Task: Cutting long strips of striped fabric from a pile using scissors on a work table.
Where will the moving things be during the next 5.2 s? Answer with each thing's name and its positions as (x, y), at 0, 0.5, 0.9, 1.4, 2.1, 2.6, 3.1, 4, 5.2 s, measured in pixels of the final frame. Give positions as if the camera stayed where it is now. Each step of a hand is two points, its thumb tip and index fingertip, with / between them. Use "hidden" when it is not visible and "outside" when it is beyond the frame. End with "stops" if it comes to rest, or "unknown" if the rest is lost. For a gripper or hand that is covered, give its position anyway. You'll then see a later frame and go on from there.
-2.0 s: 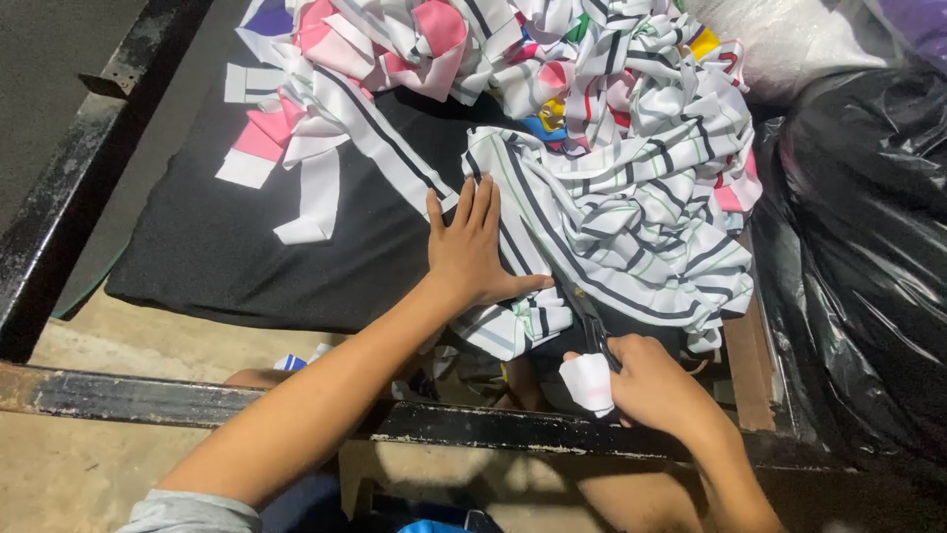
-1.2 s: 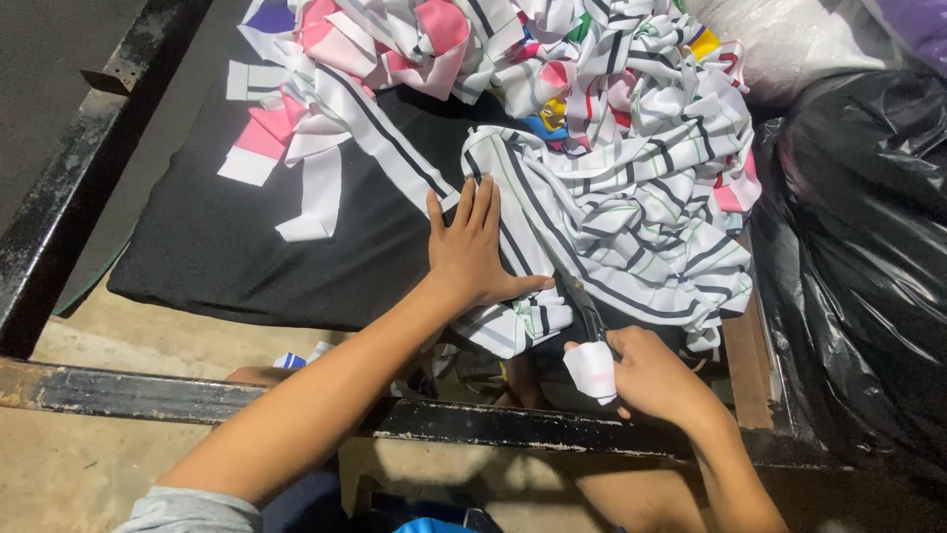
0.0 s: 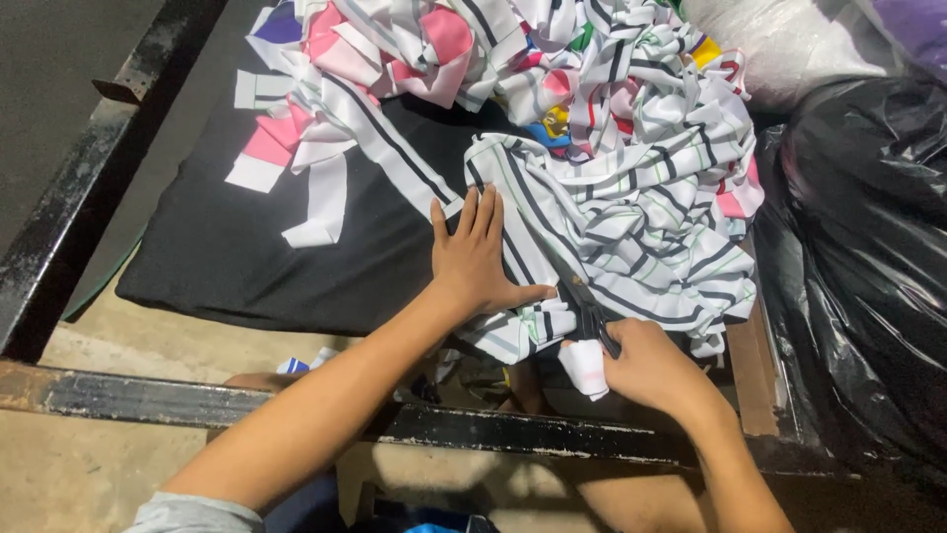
large black scissors with cloth-wrapped handle: (583, 296) (580, 291) (630, 333) (641, 223) (681, 215) (629, 340) (617, 329) (602, 315) (593, 310)
left hand: (557, 297)/(497, 201) (554, 298)/(495, 201) (557, 263)/(504, 192) (552, 285)/(529, 207) (547, 275)/(550, 220) (543, 273)/(551, 209) (544, 280)/(548, 206) (548, 284)/(544, 210) (550, 284)/(540, 209)
right hand: (583, 340)/(610, 376) (585, 339)/(607, 368) (637, 395)/(666, 425) (619, 287)/(608, 321) (652, 269)/(654, 281) (692, 383)/(677, 411) (641, 393)/(678, 420) (636, 368)/(641, 383) (623, 370)/(614, 366)

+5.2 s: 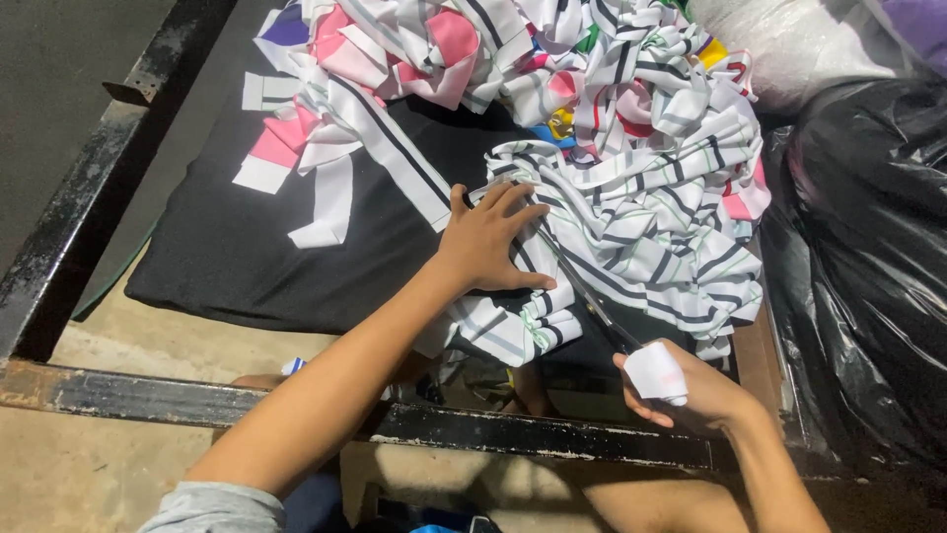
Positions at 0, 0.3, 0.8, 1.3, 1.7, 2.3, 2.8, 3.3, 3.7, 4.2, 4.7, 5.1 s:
large black scissors with cloth-wrapped handle: (598, 311) (598, 311) (593, 304) (588, 301) (586, 294) (662, 274) (639, 201) (645, 299) (625, 339) (607, 324) (601, 315) (593, 309)
left hand: (556, 285)/(545, 210) (555, 285)/(544, 210) (556, 286)/(545, 210) (556, 287)/(542, 209) (555, 286)/(542, 208) (536, 281)/(539, 201) (532, 260)/(525, 220) (518, 274)/(532, 223) (512, 281)/(525, 228) (513, 283)/(528, 227) stops
right hand: (628, 372)/(620, 367) (627, 370)/(620, 367) (621, 359)/(612, 360) (616, 357)/(607, 359) (606, 351)/(606, 370) (707, 339)/(690, 366) (625, 251)/(608, 264) (697, 342)/(687, 383) (670, 404)/(674, 409) (647, 372)/(659, 379) (632, 362)/(663, 365) (626, 357)/(661, 355)

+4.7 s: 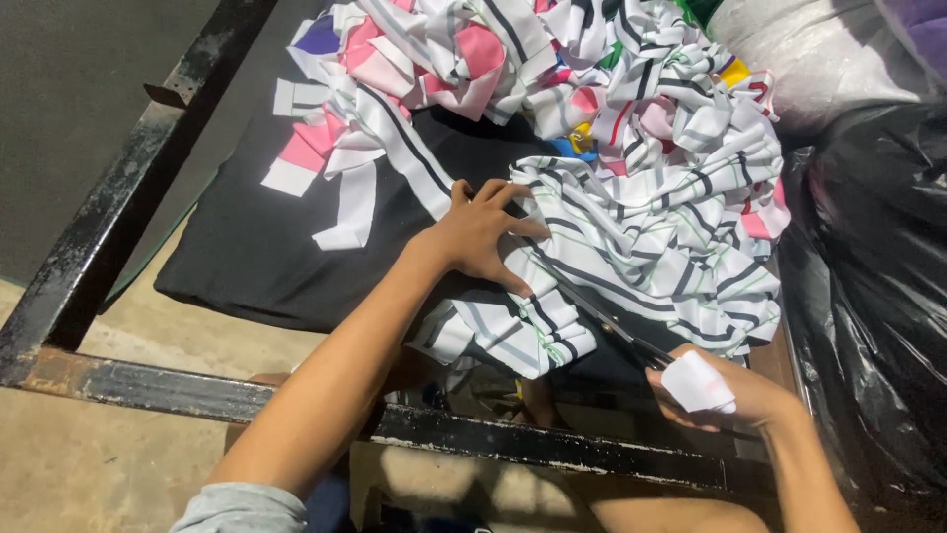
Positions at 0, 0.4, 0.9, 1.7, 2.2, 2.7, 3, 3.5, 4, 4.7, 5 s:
large black scissors with cloth-wrapped handle: (616, 329) (608, 322) (601, 317) (596, 323) (599, 324) (598, 316) (597, 313) (594, 312) (592, 311) (586, 307) (582, 301)
right hand: (646, 377)/(678, 382) (640, 372)/(676, 372) (635, 367)/(667, 375) (624, 366)/(669, 399) (628, 372)/(657, 399) (635, 376)/(633, 375) (637, 369)/(630, 368) (635, 350)/(645, 374) (618, 357)/(653, 377) (610, 348)/(660, 387) (605, 343)/(649, 374)

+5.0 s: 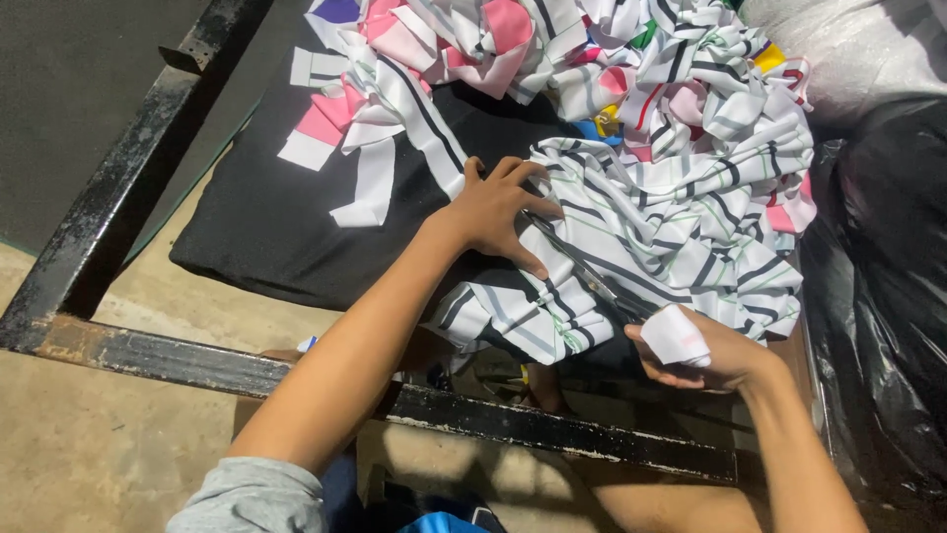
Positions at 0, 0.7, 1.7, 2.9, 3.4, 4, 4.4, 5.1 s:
large black scissors with cloth-wrapped handle: (601, 289) (599, 281) (592, 276) (693, 242) (665, 234) (668, 234) (710, 229) (699, 235)
large white fabric with dark stripes: (679, 230) (678, 226) (678, 223) (680, 229) (676, 227) (692, 238) (603, 203) (573, 193)
long white strip with dark stripe: (547, 308) (545, 305) (544, 305) (611, 345) (574, 261) (464, 68) stops
left hand: (542, 281)/(559, 218) (540, 284)/(562, 218) (537, 288)/(560, 216) (572, 271)/(595, 214) (515, 162)/(518, 151) (612, 278)/(618, 239) (444, 145)/(438, 116) (575, 193)/(558, 167)
right hand: (623, 332)/(666, 365) (623, 324)/(668, 352) (611, 317)/(656, 345) (686, 291)/(674, 320) (655, 286)/(655, 299) (646, 282)/(654, 291) (691, 273)/(687, 284) (670, 298)/(652, 308)

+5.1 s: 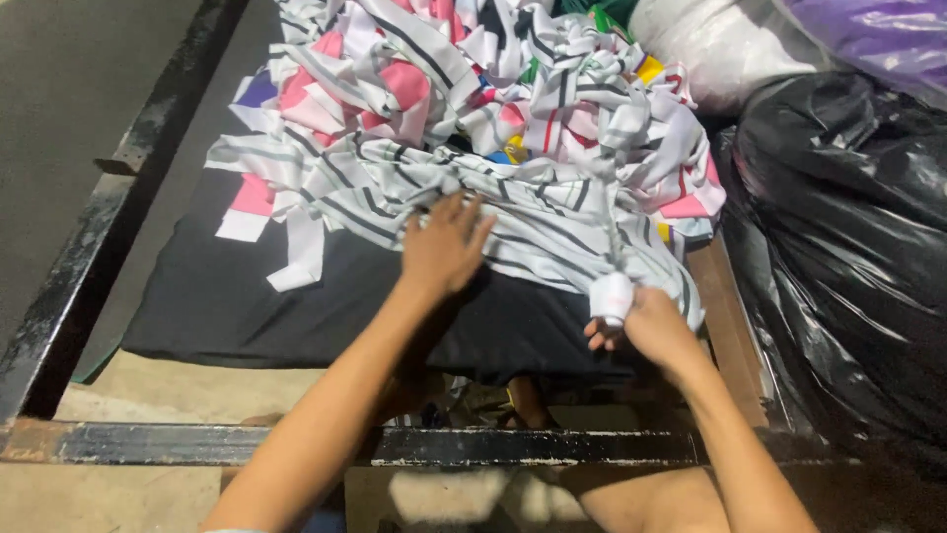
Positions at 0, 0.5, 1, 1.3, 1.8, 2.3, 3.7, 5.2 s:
large black scissors with cloth-wrapped handle: (614, 237) (616, 236) (614, 216) (782, 194) (616, 246) (711, 195) (636, 206) (579, 234)
large white fabric with dark stripes: (496, 219) (454, 220) (450, 220) (460, 216) (452, 225) (458, 222) (447, 200) (465, 216)
left hand: (494, 219)/(481, 198) (472, 225)/(431, 177) (508, 258)/(543, 195) (486, 251)/(481, 241) (537, 253)/(547, 247) (504, 283)/(481, 276) (507, 244)/(492, 201) (497, 325)/(496, 241)
right hand: (599, 298)/(590, 311) (598, 299)/(599, 303) (571, 280)/(584, 266) (660, 228)/(683, 218) (580, 287)/(575, 276) (655, 246)/(667, 247) (604, 261)/(614, 260) (561, 275)/(560, 261)

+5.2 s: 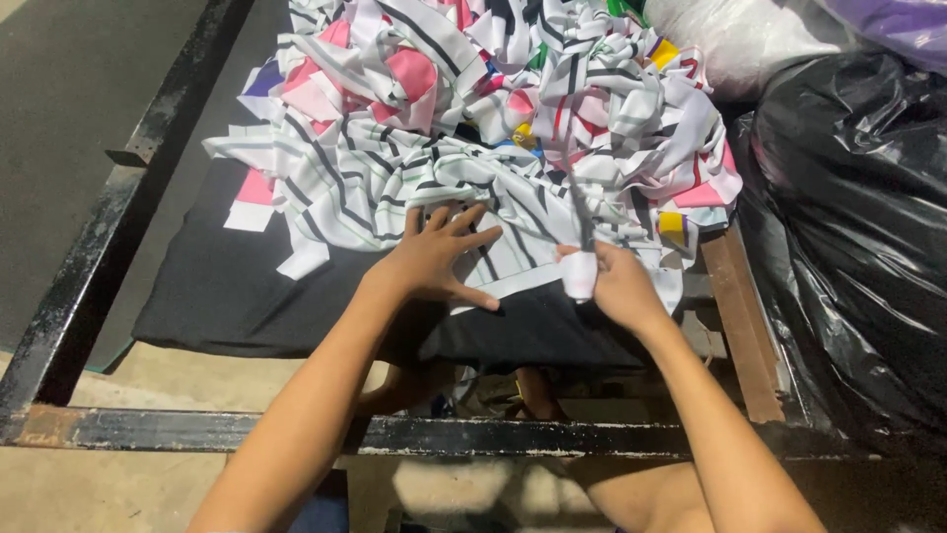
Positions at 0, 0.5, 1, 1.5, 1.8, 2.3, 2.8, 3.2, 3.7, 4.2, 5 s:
large black scissors with cloth-wrapped handle: (583, 222) (663, 252) (647, 377) (634, 380) (607, 365) (610, 369) (604, 362) (609, 367) (610, 366) (601, 360) (603, 364)
left hand: (499, 315)/(499, 230) (527, 305)/(530, 237) (527, 312)/(526, 225) (529, 318)/(527, 226) (526, 319)/(525, 227) stops
right hand: (564, 264)/(564, 250) (664, 321)/(663, 345) (705, 427)/(719, 461) (686, 409)/(688, 457) (655, 423)/(653, 433) (648, 433)/(664, 444) (649, 436)/(649, 429) (645, 425)/(655, 440) (653, 439)/(657, 435) (646, 432)/(644, 426) (626, 422)/(653, 438)

